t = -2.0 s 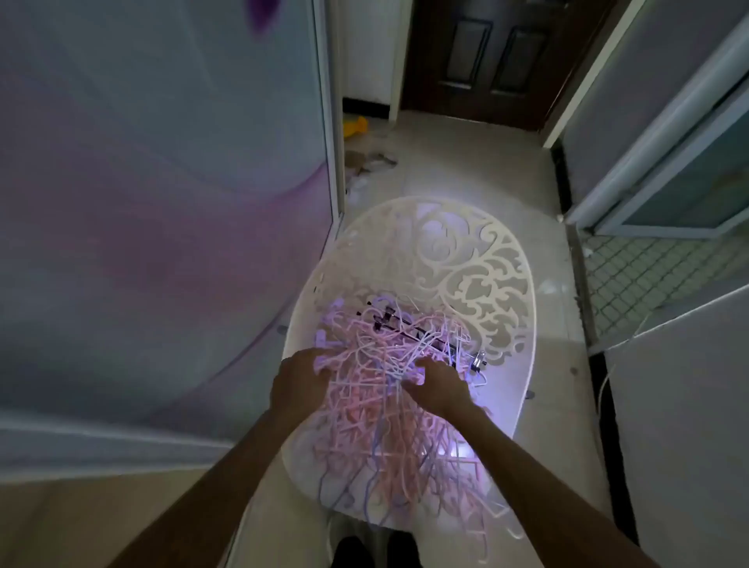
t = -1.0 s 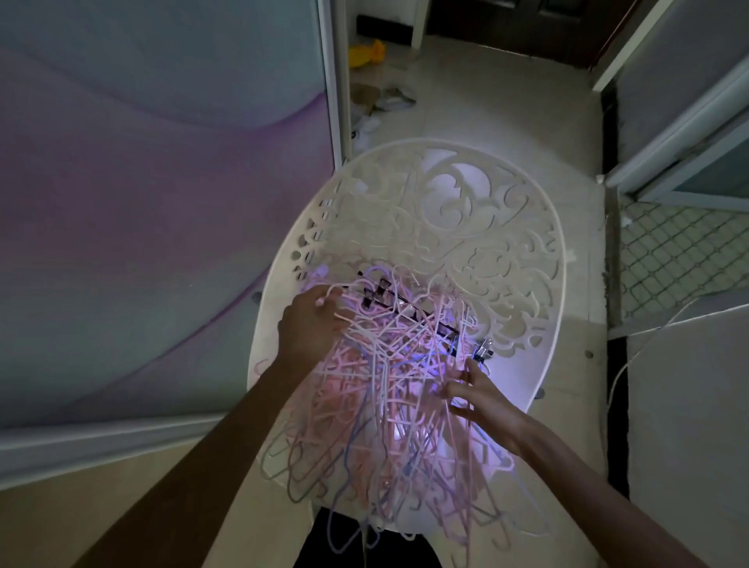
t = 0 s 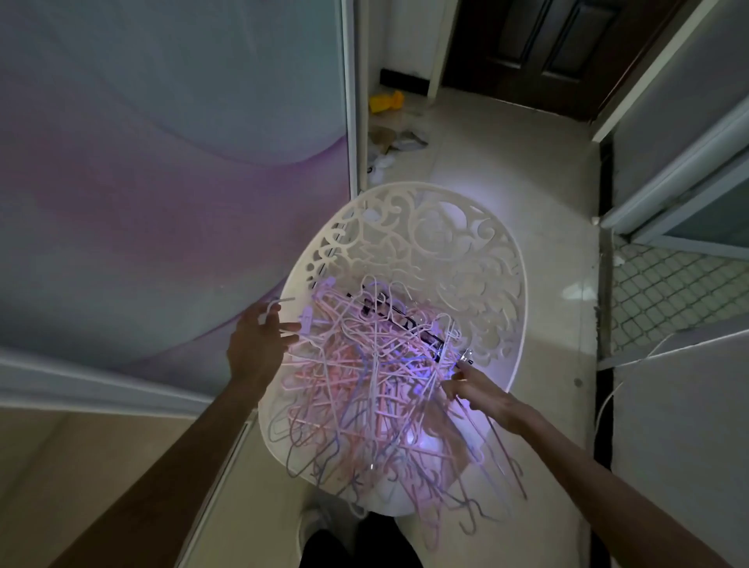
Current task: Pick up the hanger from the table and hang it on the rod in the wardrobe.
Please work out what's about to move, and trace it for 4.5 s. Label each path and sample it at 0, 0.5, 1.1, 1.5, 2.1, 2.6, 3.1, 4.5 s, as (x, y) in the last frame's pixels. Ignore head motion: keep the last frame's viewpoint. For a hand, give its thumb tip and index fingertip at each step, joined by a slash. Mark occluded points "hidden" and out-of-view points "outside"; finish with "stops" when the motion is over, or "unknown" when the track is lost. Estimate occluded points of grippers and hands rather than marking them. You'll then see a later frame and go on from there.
pink wire hanger: (474, 410) (471, 398) outside outside hidden hidden hidden hidden
white wire hanger: (325, 357) (293, 406) outside hidden hidden hidden hidden hidden
left hand: (273, 308)/(278, 309) (235, 322)/(248, 336) outside unknown
right hand: (443, 388)/(446, 377) (456, 410)/(422, 399) outside unknown

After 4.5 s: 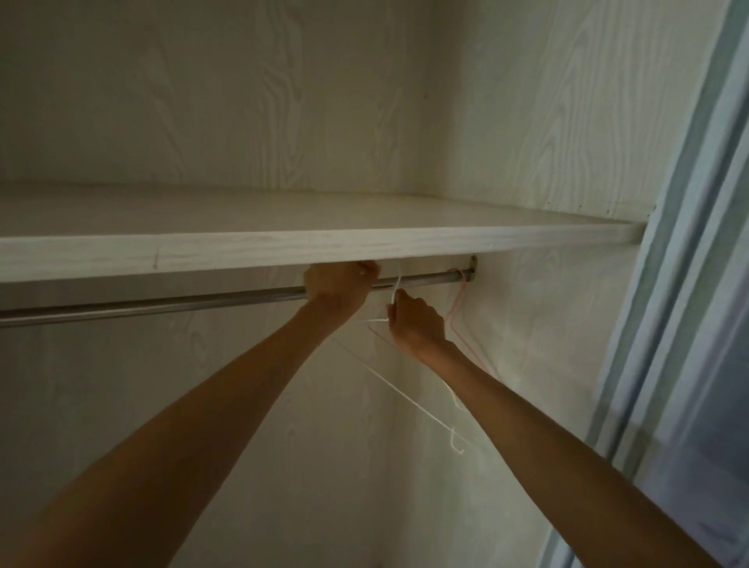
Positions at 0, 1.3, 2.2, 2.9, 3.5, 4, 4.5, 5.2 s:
pink wire hanger: (459, 345) (470, 370) (469, 360) stops
white wire hanger: (410, 369) (458, 373) stops
left hand: (371, 260)/(368, 270) (327, 315)/(327, 270) outside outside outside outside outside outside
right hand: (391, 300)/(397, 303) (443, 302)/(450, 261) outside outside outside outside outside outside

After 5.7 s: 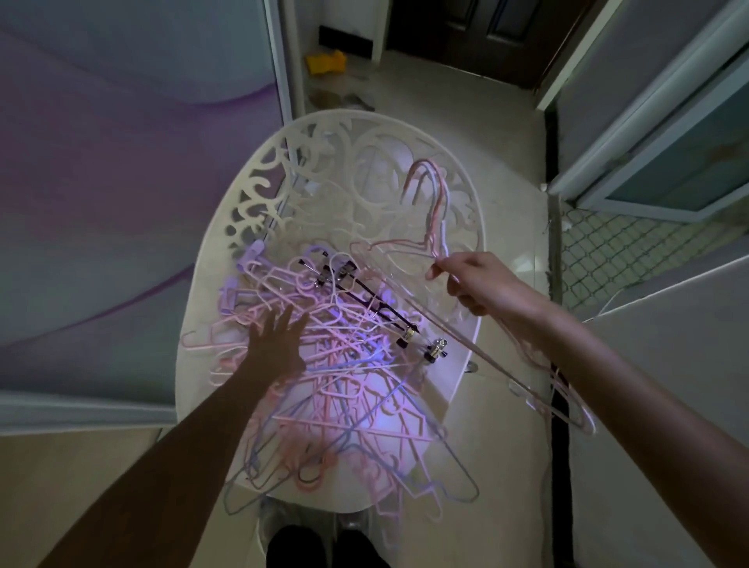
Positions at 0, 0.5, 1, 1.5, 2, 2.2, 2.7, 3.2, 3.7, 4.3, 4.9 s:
white wire hanger: (474, 322) (428, 353) outside hidden hidden hidden hidden hidden hidden hidden hidden
white wire hanger: (468, 320) (424, 356) outside hidden hidden hidden hidden hidden hidden hidden hidden
pink wire hanger: (462, 314) (423, 357) outside hidden hidden hidden hidden hidden hidden hidden hidden
left hand: (305, 395)/(304, 324) (301, 314)/(316, 305) unknown
right hand: (437, 256)/(428, 278) (391, 289)/(370, 302) unknown

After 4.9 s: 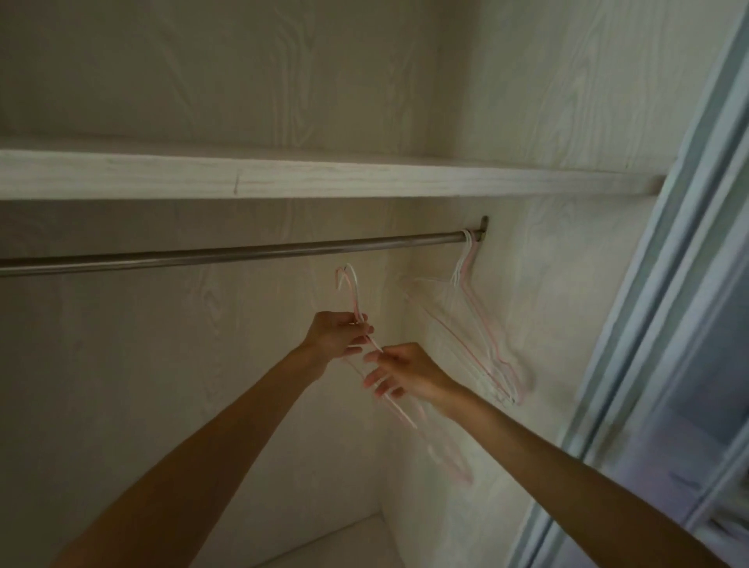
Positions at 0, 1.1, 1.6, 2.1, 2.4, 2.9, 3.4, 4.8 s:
pink wire hanger: (482, 334) (482, 334) (482, 334) (488, 333) (485, 313) hidden hidden hidden
white wire hanger: (392, 386) (433, 345) (416, 348) (475, 339) (455, 307) hidden hidden hidden
pink wire hanger: (390, 386) (346, 394) (350, 385) (358, 386) (395, 381) (433, 322) (431, 339) (462, 317)
left hand: (368, 330)/(367, 323) (345, 325)/(347, 316) (353, 321)/(357, 314) (366, 312)/(366, 316) (390, 300)/(390, 310) (368, 239)/(376, 229) (337, 262)/(352, 241) (396, 324)/(397, 293)
right hand: (372, 356)/(365, 363) (426, 312)/(417, 323) (411, 260)/(417, 225) (447, 259)/(466, 220) (382, 338)/(391, 361) (433, 293)/(425, 302) (422, 258)/(443, 239) (484, 333)/(479, 312)

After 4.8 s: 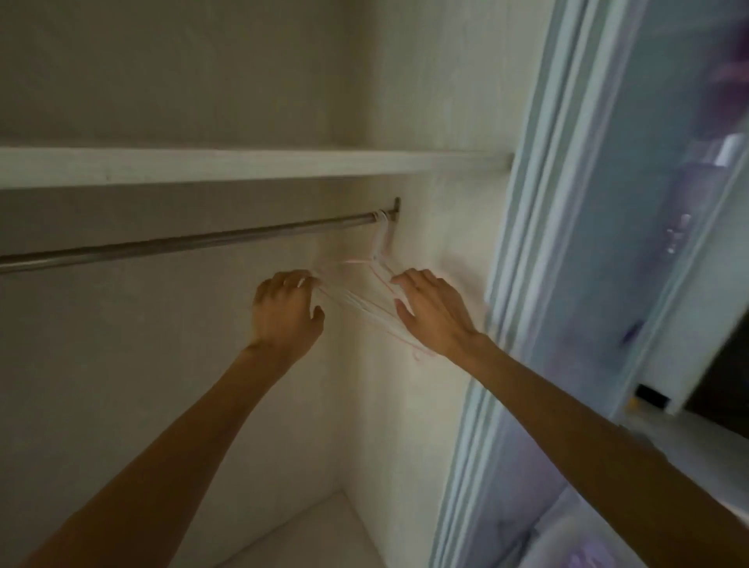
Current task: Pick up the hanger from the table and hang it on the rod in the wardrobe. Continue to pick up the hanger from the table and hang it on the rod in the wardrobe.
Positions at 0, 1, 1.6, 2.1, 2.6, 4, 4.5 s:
left hand: (319, 305)/(319, 277) outside outside outside outside outside outside
right hand: (400, 305)/(395, 287) outside outside outside outside outside outside

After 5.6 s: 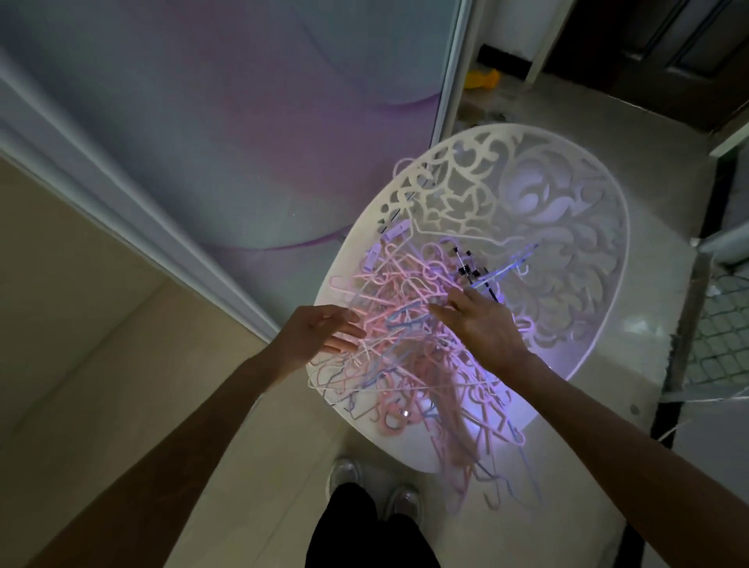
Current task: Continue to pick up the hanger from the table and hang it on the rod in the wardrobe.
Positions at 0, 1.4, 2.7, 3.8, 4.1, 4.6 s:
blue wire hanger: (439, 310) (426, 404) outside hidden hidden hidden
white wire hanger: (392, 281) (337, 362) outside hidden hidden hidden
left hand: (349, 312)/(360, 321) (293, 401)/(303, 411) outside unknown
right hand: (456, 316)/(437, 306) (437, 398)/(436, 392) outside/(27, 509) unknown

